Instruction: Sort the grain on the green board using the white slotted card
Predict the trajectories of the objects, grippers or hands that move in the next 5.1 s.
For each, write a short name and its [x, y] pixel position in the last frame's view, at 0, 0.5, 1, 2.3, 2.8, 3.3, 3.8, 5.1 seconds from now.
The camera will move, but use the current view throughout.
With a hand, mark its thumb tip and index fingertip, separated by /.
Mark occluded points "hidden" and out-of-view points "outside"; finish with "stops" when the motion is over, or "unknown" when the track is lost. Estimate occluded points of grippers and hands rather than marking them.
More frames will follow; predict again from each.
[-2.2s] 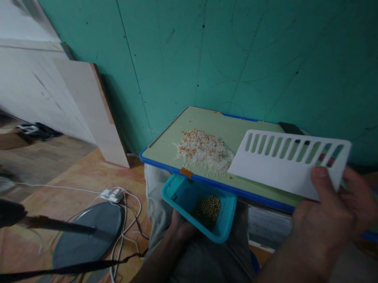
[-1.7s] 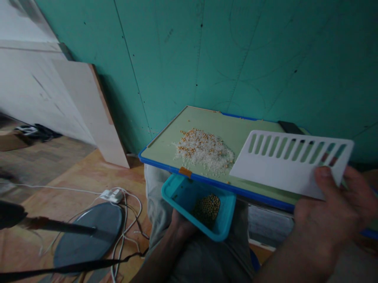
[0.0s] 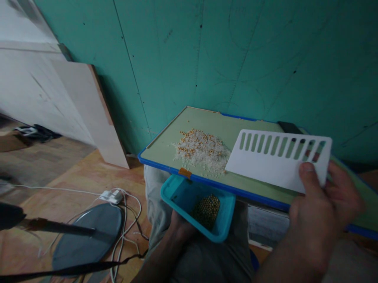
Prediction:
white slotted card: [278, 160] [280, 162] [277, 162] [283, 155] [283, 155] [282, 156] [289, 163] [284, 157]
right hand: [298, 160]/[317, 156] [299, 163]/[322, 158] [299, 162]/[316, 157] [299, 160]/[316, 155] [299, 159]/[316, 154] [298, 163]/[316, 156] [306, 163]/[330, 163] [299, 163]/[317, 155]

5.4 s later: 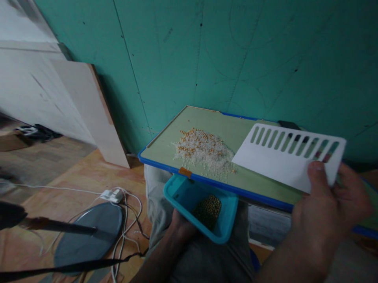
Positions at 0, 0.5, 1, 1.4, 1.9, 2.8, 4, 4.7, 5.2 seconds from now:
white slotted card: [288, 156] [285, 160] [286, 160] [289, 162] [282, 158] [279, 162] [284, 160] [284, 162] [279, 157]
right hand: [302, 164]/[322, 155] [306, 162]/[326, 160] [304, 164]/[327, 159] [309, 163]/[333, 162] [301, 163]/[323, 155] [302, 159]/[322, 157] [303, 164]/[326, 158] [305, 161]/[322, 158] [299, 157]/[313, 155]

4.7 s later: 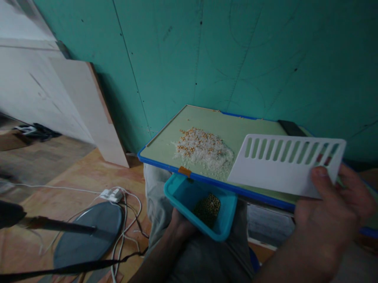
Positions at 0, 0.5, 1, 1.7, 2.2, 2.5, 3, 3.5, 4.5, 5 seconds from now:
white slotted card: [285, 164] [280, 160] [269, 162] [275, 153] [272, 154] [273, 153] [271, 155] [274, 157] [274, 155] [273, 153]
right hand: [306, 164]/[324, 161] [301, 160]/[314, 158] [292, 161]/[303, 157] [290, 159]/[303, 157] [290, 158]/[298, 156] [292, 158]/[302, 155] [290, 157]/[300, 154] [292, 158]/[306, 155] [295, 158]/[309, 154] [294, 158]/[305, 152]

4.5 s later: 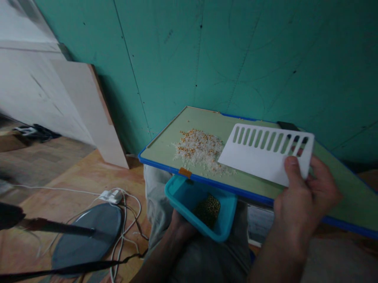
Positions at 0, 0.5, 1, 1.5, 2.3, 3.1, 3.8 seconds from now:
white slotted card: [266, 153] [265, 150] [260, 152] [258, 152] [248, 153] [258, 151] [259, 155]
right hand: [284, 155]/[298, 151] [283, 155]/[294, 149] [278, 153]/[288, 149] [275, 154]/[284, 150] [267, 155]/[272, 149] [277, 153]/[285, 148] [279, 153]/[292, 149]

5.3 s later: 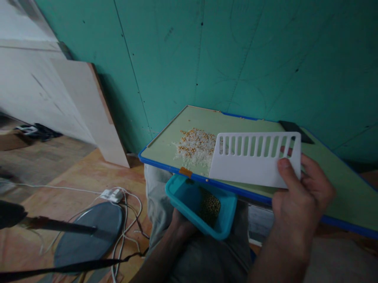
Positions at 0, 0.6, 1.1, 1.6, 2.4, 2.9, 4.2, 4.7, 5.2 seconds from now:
white slotted card: [255, 158] [264, 158] [262, 159] [263, 161] [260, 159] [253, 158] [265, 137] [262, 144] [251, 148]
right hand: [275, 154]/[287, 151] [286, 155]/[298, 152] [282, 155]/[296, 152] [284, 156]/[297, 153] [279, 155]/[292, 153] [273, 155]/[280, 151] [284, 143]/[287, 137] [282, 148]/[285, 140] [270, 151]/[277, 142]

